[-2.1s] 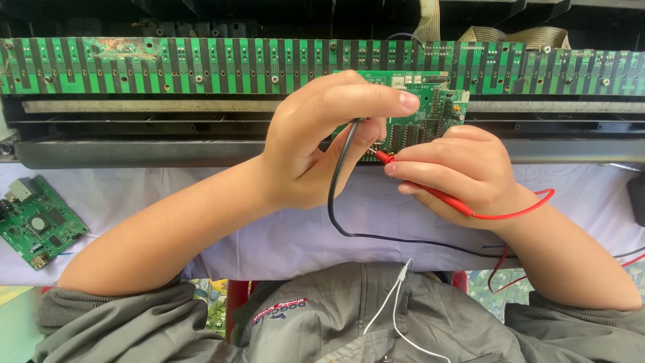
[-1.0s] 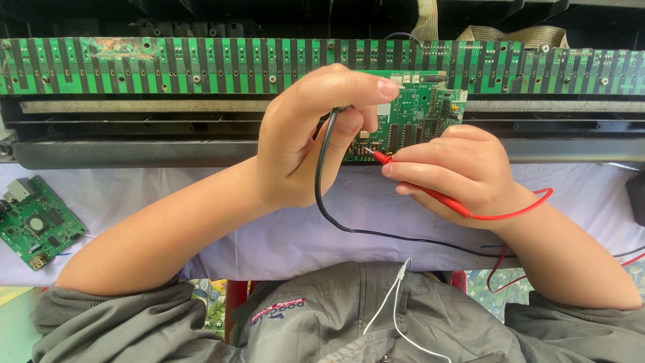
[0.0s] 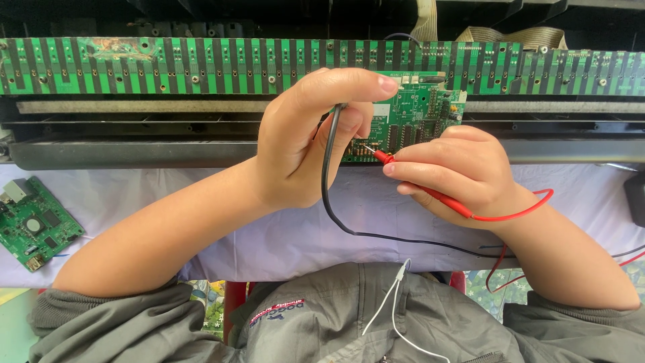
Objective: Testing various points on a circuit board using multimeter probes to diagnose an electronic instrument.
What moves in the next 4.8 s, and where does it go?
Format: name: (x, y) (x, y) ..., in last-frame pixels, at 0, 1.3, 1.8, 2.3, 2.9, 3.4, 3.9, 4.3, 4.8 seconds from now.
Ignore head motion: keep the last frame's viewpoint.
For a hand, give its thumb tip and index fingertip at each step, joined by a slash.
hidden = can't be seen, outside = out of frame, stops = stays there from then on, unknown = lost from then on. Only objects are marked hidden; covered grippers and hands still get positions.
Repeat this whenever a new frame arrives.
red multimeter probe: (426, 188) (426, 188) (426, 188) (415, 186) (413, 187) (419, 187) stops
black multimeter probe: (339, 109) (343, 112) (344, 117) (343, 112) (345, 113) (347, 115) (350, 117) (348, 124) (355, 127)
left hand: (347, 105)/(381, 94) (357, 106)/(382, 108) (352, 108)/(384, 104) (353, 105)/(381, 105) (354, 104)/(382, 107) (352, 109)/(385, 107) (359, 109)/(388, 110) (364, 111)/(388, 118) (374, 120)/(400, 123)

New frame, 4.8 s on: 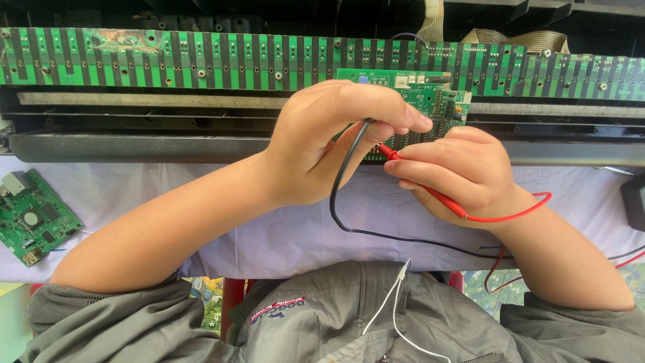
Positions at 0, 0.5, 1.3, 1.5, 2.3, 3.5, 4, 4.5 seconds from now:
left hand: (385, 117)/(411, 120) (380, 110)/(405, 111) (363, 109)/(403, 116) (367, 111)/(405, 119) (363, 109)/(404, 118) (358, 108)/(401, 110) (355, 105)/(396, 110) (351, 111)/(397, 108)

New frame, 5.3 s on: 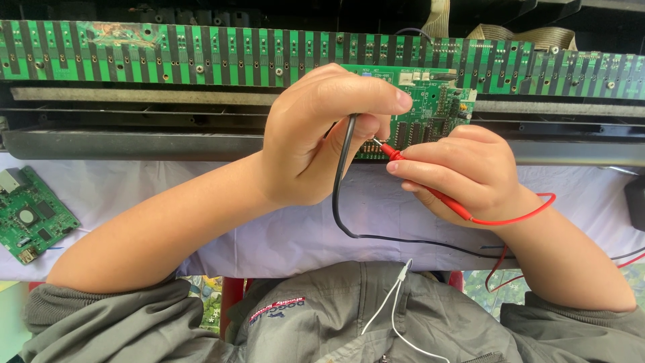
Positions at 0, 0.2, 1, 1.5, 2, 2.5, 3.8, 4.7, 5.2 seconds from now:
red multimeter probe: (427, 186) (427, 186) (427, 186) (426, 186) (425, 184) (427, 186) (430, 181) (440, 167) (427, 163)
black multimeter probe: (353, 119) (353, 118) (353, 116) (360, 117) (361, 121) (367, 127) (361, 120) hidden hidden
left hand: (366, 106)/(396, 107) (366, 105)/(396, 108) (366, 106)/(395, 105) (377, 108)/(399, 108) (382, 107)/(403, 109) (389, 118)/(409, 118) (379, 110)/(402, 110) outside (252, 350)/(292, 349)
right hand: (410, 181)/(392, 167) (409, 180)/(392, 167) (410, 181)/(392, 167) (408, 180)/(391, 167) (408, 178)/(392, 165) (409, 175)/(395, 166) (414, 170)/(395, 161) (423, 158)/(412, 154) (413, 155)/(401, 150)

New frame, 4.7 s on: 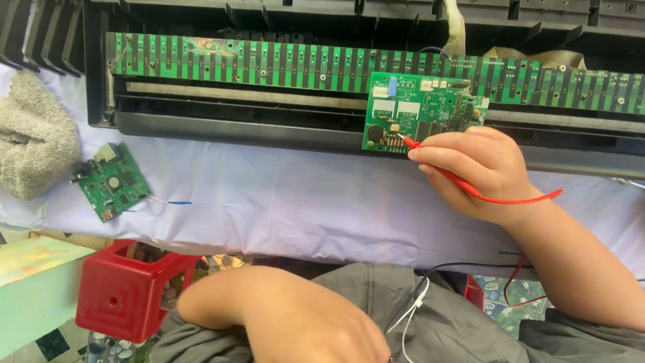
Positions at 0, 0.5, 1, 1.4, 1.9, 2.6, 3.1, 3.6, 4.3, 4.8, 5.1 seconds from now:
red multimeter probe: (443, 170) (431, 166) (425, 161) (436, 170) (444, 187) (446, 200) (442, 201) (442, 200) (448, 199) stops
black multimeter probe: hidden hidden (319, 181) (340, 130) (308, 178) (350, 197) (354, 194) (355, 205) (356, 209) (359, 214) (359, 214)
left hand: outside (254, 345)/(292, 345) (313, 165)/(359, 167) (329, 128)/(325, 124) (333, 177)/(342, 187) (342, 205)/(360, 221) (344, 198)/(362, 215) (363, 216)/(370, 224) (368, 213)/(374, 226) (376, 227)/(372, 233) (377, 226)/(373, 232)
right hand: (427, 160)/(416, 156) (417, 157)/(405, 153) (410, 156)/(396, 153) (419, 165)/(408, 157) (424, 185)/(412, 176) (429, 185)/(414, 184) (423, 187)/(410, 184) (421, 186)/(410, 184) (429, 189)/(418, 182) (428, 191)/(417, 182) (432, 193)/(420, 181)

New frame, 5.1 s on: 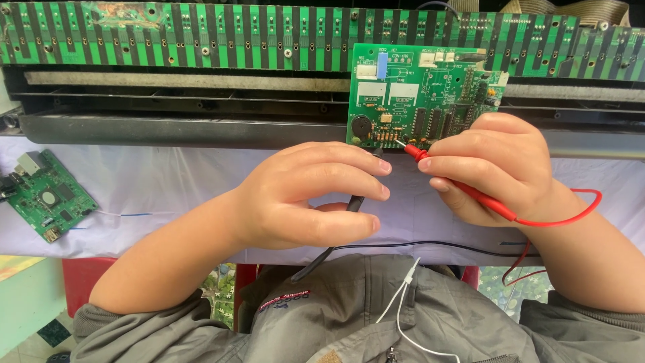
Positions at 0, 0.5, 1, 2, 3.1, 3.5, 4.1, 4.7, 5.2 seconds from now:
red multimeter probe: (461, 186) (476, 186) (504, 177) (510, 116) (496, 174) (507, 174) (525, 158) (521, 163) (523, 157)
black multimeter probe: (356, 202) (354, 202) (352, 188) (339, 148) (392, 169) (395, 181) (389, 158) (408, 158) (407, 160)
left hand: (376, 215)/(370, 222) (369, 206)/(366, 220) (340, 185)/(359, 208) (341, 153)/(357, 158) (407, 179)/(426, 163) (412, 193)/(423, 175) (397, 160)/(416, 170) (408, 169)/(425, 176) (411, 174)/(422, 180)
right hand: (440, 178)/(426, 165) (455, 180)/(443, 165) (478, 165)/(466, 161) (477, 106)/(470, 110) (470, 170)/(463, 152) (482, 172)/(470, 152) (502, 154)/(483, 139) (495, 154)/(482, 149) (498, 142)/(479, 145)

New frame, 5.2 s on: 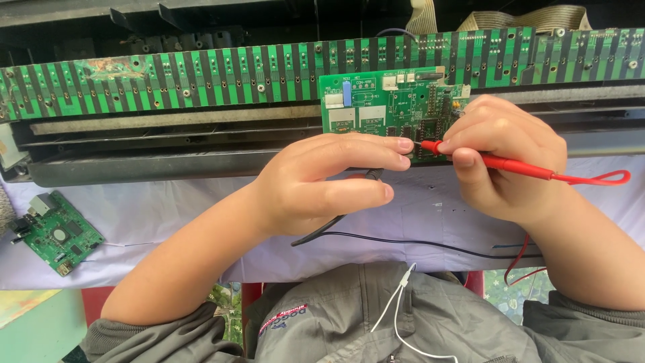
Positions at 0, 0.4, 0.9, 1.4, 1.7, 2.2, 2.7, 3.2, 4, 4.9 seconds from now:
red multimeter probe: (488, 161) (481, 138) (471, 138) (459, 149) (472, 145) (496, 149) (493, 151) (541, 144) (541, 118) (499, 157)
black multimeter probe: (372, 174) (370, 170) (353, 144) (361, 153) (361, 154) (363, 152) (363, 156) (362, 155) (388, 139) (389, 149)
left hand: (378, 187)/(386, 192) (367, 170)/(381, 188) (355, 149)/(362, 164) (367, 160)/(371, 170) (367, 160)/(373, 173) (368, 164)/(374, 172) (369, 161)/(376, 174) (369, 162)/(376, 172) (362, 147)/(380, 158) (366, 157)/(387, 163)
right hand: (461, 149)/(448, 151) (457, 125)/(445, 120) (446, 121)/(433, 116) (440, 130)/(420, 125) (452, 119)/(433, 121) (482, 131)/(481, 129) (485, 124)/(484, 149) (543, 117)/(523, 156) (540, 91)/(520, 104) (487, 134)/(478, 148)

